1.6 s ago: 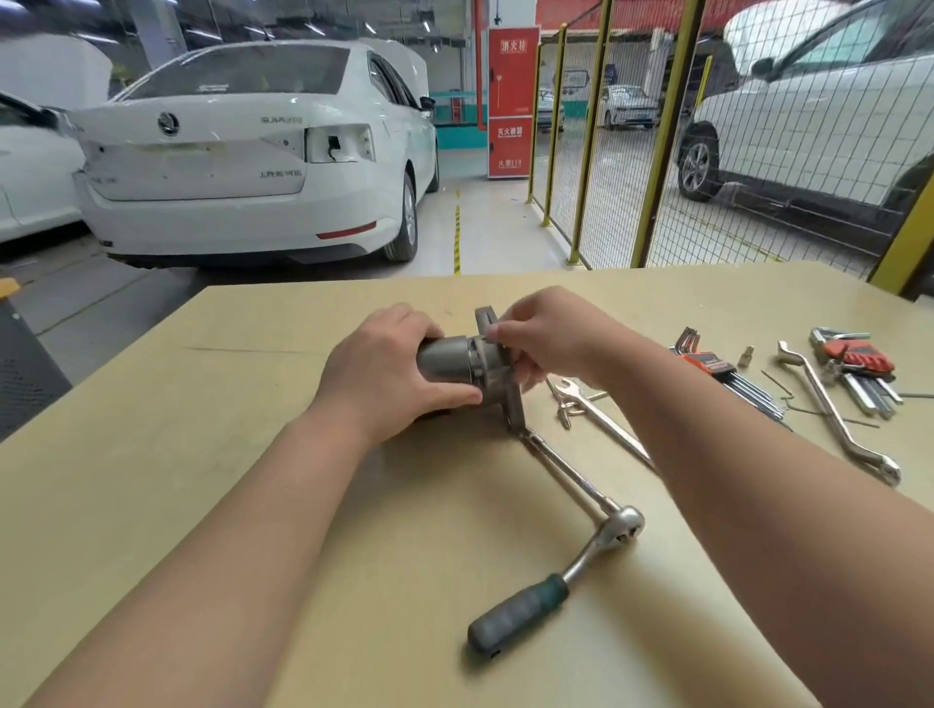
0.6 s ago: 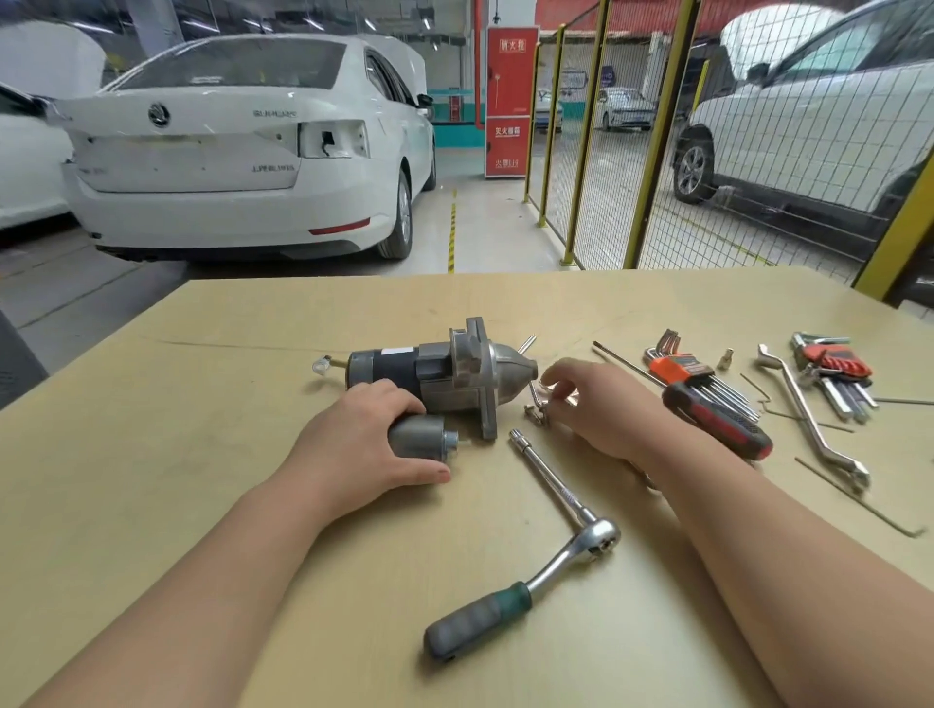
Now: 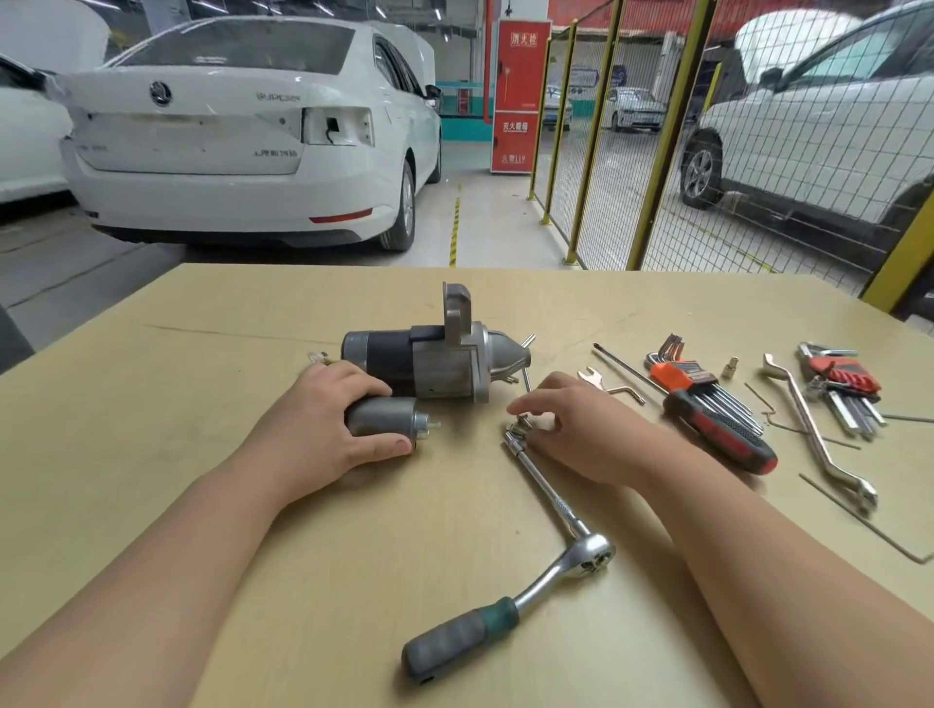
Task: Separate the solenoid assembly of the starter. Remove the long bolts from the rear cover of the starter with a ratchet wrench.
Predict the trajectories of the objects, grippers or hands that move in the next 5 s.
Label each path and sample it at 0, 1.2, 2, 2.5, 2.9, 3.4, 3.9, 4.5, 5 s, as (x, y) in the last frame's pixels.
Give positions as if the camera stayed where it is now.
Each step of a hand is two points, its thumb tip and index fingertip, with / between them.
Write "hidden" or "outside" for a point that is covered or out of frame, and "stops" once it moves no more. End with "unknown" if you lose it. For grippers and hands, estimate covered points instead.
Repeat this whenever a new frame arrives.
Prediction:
starter motor body: (435, 359) (435, 359) (452, 370) (422, 413) (415, 404) (415, 404) (448, 396) (465, 376) (414, 350)
grey cylindrical solenoid: (378, 418) (385, 425) (247, 440) (149, 450) (46, 463) (319, 437) (363, 441) stops
ratchet wrench with dark green grip: (508, 610) (508, 610) (622, 402) (702, 387) (700, 398) (693, 400) (722, 394) (714, 372) (655, 323)
chrome socket extension bar: (546, 485) (546, 485) (532, 489) (577, 451) (572, 461) (569, 456) (578, 449) (586, 430) (559, 388)
left hand: (410, 445)/(397, 395) (418, 461)/(403, 400) (438, 402)/(419, 306) (420, 367)/(375, 387) (194, 417)/(122, 395) (360, 354)/(323, 330) (487, 397)/(462, 367) (525, 428)/(529, 344) (492, 390)/(476, 324)
right hand: (523, 425)/(502, 408) (607, 375)/(588, 381) (592, 442)/(587, 475) (656, 389)/(651, 433) (637, 411)/(648, 440) (627, 413)/(635, 436) (647, 409)/(664, 435) (654, 390)/(652, 405) (613, 341)/(604, 352)

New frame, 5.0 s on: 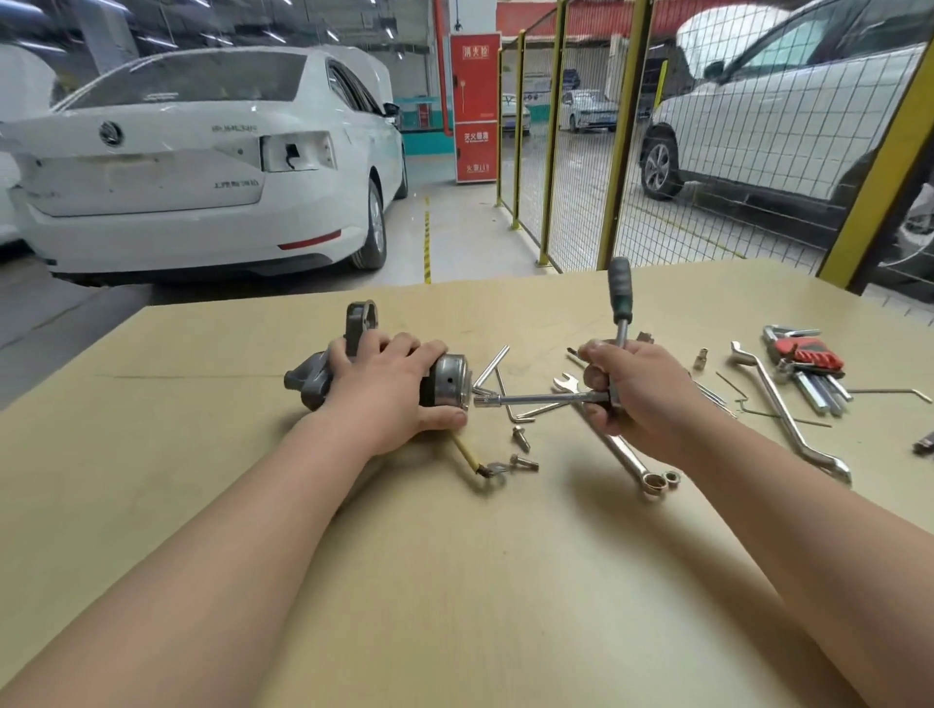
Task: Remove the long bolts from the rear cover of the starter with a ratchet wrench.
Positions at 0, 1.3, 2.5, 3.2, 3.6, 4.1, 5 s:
starter motor body: (387, 377) (381, 376) (376, 372) (382, 375) (378, 377) (369, 372) (366, 374)
ratchet wrench with dark green grip: (622, 327) (591, 368) (597, 354) (600, 329) (602, 332) (611, 343) (595, 320)
chrome socket extension bar: (537, 399) (521, 402) (512, 406) (511, 401) stops
left hand: (470, 409)/(448, 343) (466, 413)/(445, 344) (460, 403)/(437, 345) (448, 395)/(441, 337) (466, 388)/(467, 352) (483, 395)/(477, 390) (480, 399)/(473, 394)
right hand: (584, 348)/(576, 360) (566, 373)/(564, 377) (559, 367)/(555, 388) (564, 363)/(557, 385) (556, 395)/(551, 383) (556, 376)/(547, 377) (559, 366)/(553, 403)

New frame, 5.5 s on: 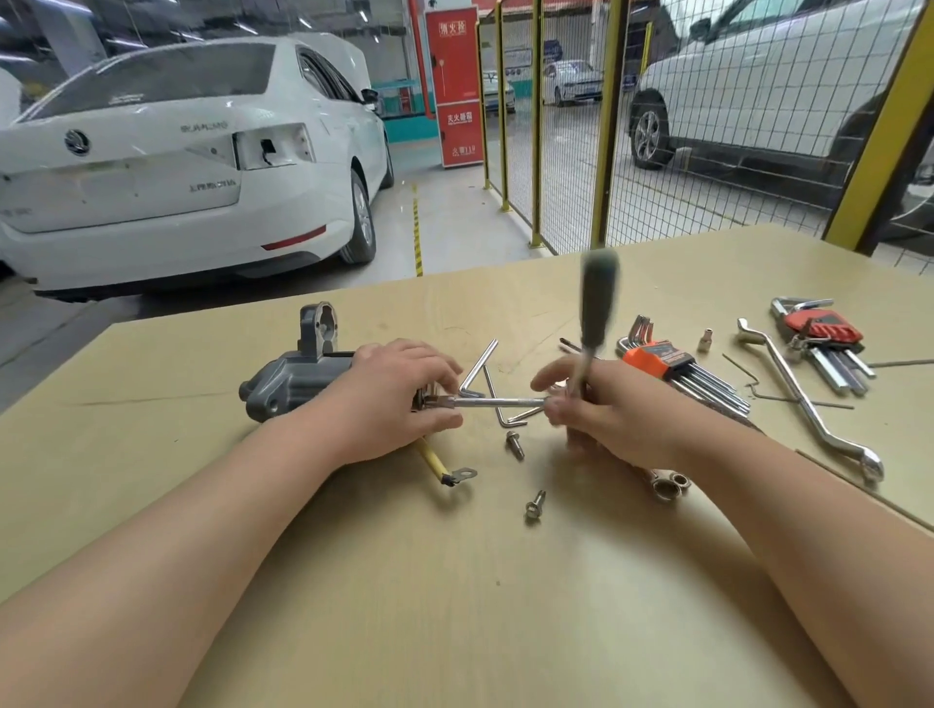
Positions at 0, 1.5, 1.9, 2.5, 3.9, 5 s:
starter motor body: (333, 382) (330, 380) (332, 373) (350, 375) (331, 360) (330, 353)
ratchet wrench with dark green grip: (591, 343) (603, 355) (607, 368) (577, 310) (552, 294) (572, 279)
chrome socket extension bar: (489, 401) (486, 404) (485, 394) (488, 394) (495, 351) (499, 360)
left hand: (464, 407)/(459, 390) (459, 402)/(465, 391) (462, 398)/(461, 385) (407, 393)/(410, 329) (448, 351)/(451, 352) (460, 365)/(452, 365)
right hand: (540, 393)/(533, 394) (536, 399)/(524, 402) (539, 398)/(522, 395) (539, 360)/(528, 378) (547, 307)/(547, 342) (546, 333)/(544, 349)

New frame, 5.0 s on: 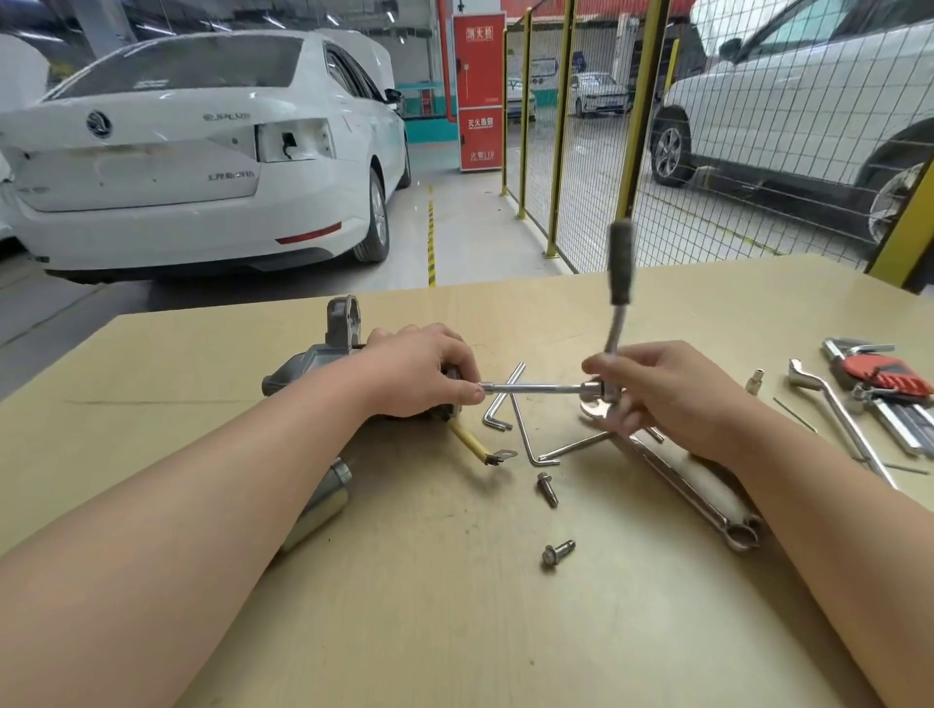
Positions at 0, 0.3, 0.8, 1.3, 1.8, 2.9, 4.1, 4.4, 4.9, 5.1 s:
starter motor body: (347, 369) (348, 367) (353, 365) (354, 365) (354, 362) (363, 351) stops
ratchet wrench with dark green grip: (619, 307) (642, 358) (611, 331) (602, 342) (606, 347) (606, 335) (624, 307) (617, 309) (623, 362) (628, 406)
chrome socket extension bar: (531, 388) (534, 369) (534, 383) (532, 399) (531, 387) (534, 389) (536, 388) (539, 374) (531, 387) (530, 388)
right hand: (586, 364)/(581, 380) (589, 367)/(577, 343) (585, 343)/(584, 392) (580, 364)/(586, 409) (588, 353)/(585, 398) (583, 355)/(579, 388) (614, 378)/(564, 366) (616, 372)/(567, 334) (674, 385)/(642, 401) (648, 378)/(672, 393)

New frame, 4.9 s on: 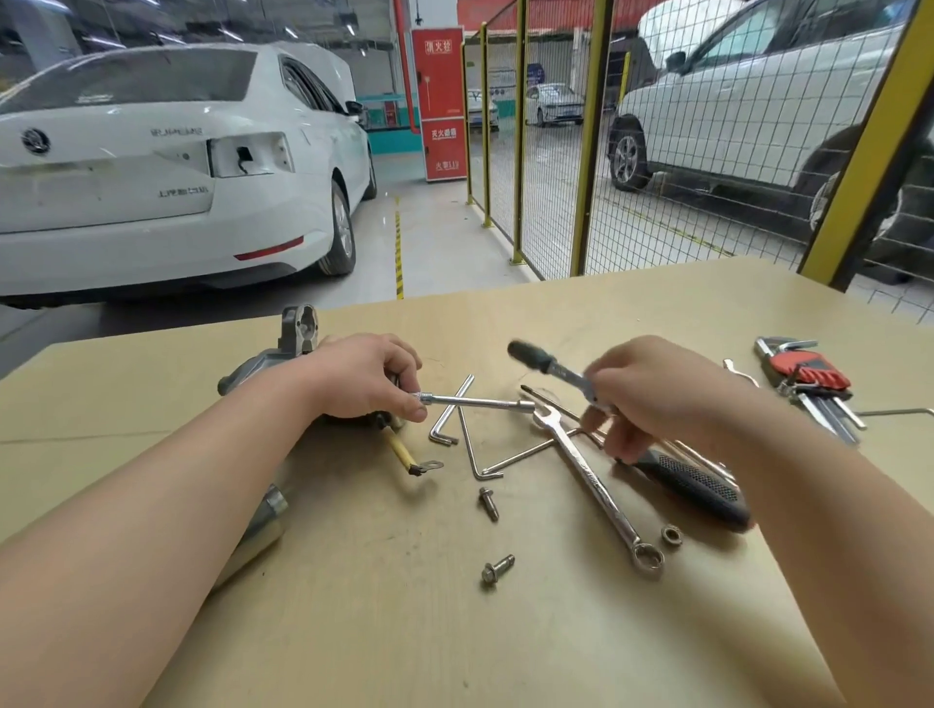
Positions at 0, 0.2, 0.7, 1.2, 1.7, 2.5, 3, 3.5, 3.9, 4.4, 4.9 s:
starter motor body: (299, 372) (299, 374) (296, 377) (297, 387) (293, 391) (292, 392) (292, 392) (292, 393) stops
ratchet wrench with dark green grip: (562, 372) (570, 415) (523, 386) hidden hidden hidden hidden hidden hidden hidden hidden
chrome socket extension bar: (474, 401) (475, 402) (466, 408) (458, 415) (465, 410) (453, 413) (449, 412) (455, 417) stops
right hand: (609, 393)/(582, 410) (585, 387)/(609, 400) (504, 404)/(503, 419) (498, 409)/(497, 413) (482, 408)/(482, 401) (470, 408)/(477, 396) (488, 411)/(487, 413) (488, 415)/(484, 407) (485, 415)/(482, 408) (477, 419)/(479, 398) (473, 417)/(479, 402)

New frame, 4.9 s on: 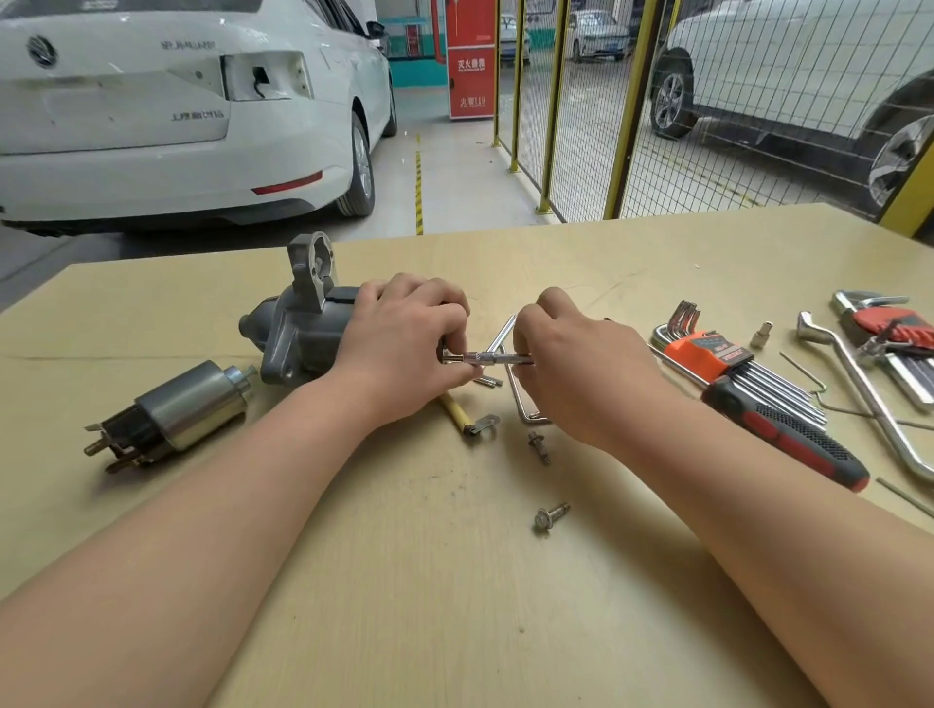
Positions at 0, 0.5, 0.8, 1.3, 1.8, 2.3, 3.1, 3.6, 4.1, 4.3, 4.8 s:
chrome socket extension bar: (504, 358) (502, 358) (508, 362) (507, 357) (511, 356) (510, 359) (511, 359) (510, 357) (501, 351) (519, 331) (521, 356)
left hand: (481, 365)/(462, 353) (485, 362)/(470, 353) (491, 365)/(487, 351) (487, 363)/(476, 354) (494, 361)/(482, 355) (492, 365)/(475, 354) (496, 360)/(497, 342) (489, 361)/(490, 342) (488, 349)/(497, 332) (488, 360)/(482, 340) (505, 367)/(484, 352)
right hand: (521, 358)/(528, 343) (515, 360)/(522, 349) (525, 360)/(533, 353) (522, 358)/(529, 344) (520, 356)/(529, 335) (520, 356)/(532, 348) (541, 356)/(541, 343) (538, 353)/(535, 342) (525, 354)/(529, 343) (529, 334)/(532, 334) (525, 351)/(530, 352)

